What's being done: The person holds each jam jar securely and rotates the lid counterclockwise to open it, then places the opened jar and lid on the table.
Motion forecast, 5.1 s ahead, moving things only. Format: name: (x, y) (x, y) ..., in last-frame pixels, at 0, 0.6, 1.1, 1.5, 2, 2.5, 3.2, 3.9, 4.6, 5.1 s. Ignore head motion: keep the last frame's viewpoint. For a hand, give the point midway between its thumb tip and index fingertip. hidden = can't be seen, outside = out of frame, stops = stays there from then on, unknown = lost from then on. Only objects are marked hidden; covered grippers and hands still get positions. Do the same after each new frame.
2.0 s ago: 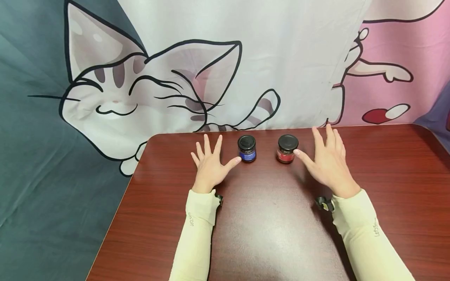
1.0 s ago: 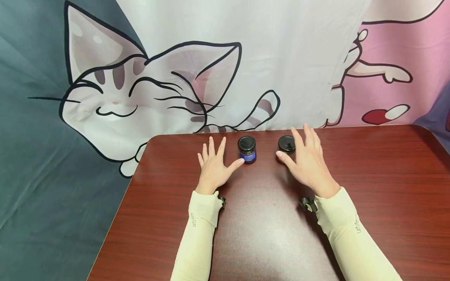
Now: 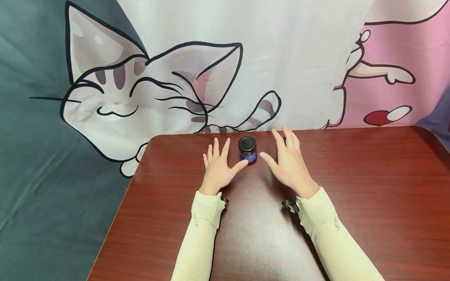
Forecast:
right hand: (268, 142) (259, 142) (251, 142) (249, 144) (247, 144) (246, 146) (247, 145) stops

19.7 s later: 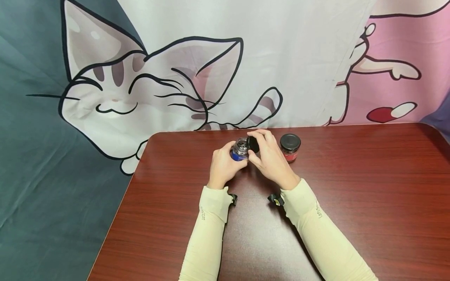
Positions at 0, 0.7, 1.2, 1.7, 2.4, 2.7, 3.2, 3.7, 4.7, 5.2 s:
black jar lid with white inside: (253, 144) (255, 144) (255, 144) (256, 145) (257, 147) (257, 149) (258, 152) (257, 153) stops
right hand: (249, 142) (252, 142) (253, 143) (254, 143) (254, 145) (254, 146) (254, 150) (255, 152) (258, 153) (258, 155)

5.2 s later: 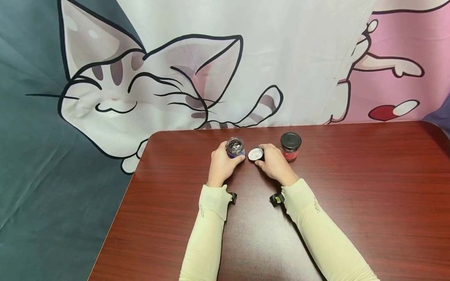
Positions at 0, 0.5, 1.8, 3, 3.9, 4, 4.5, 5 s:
left hand: (237, 149) (236, 149) (236, 149) (234, 145) (233, 139) (234, 139) (237, 137) (241, 137)
right hand: (258, 154) (258, 155) (258, 155) (255, 154) (253, 149) (254, 149) (259, 146) (268, 144)

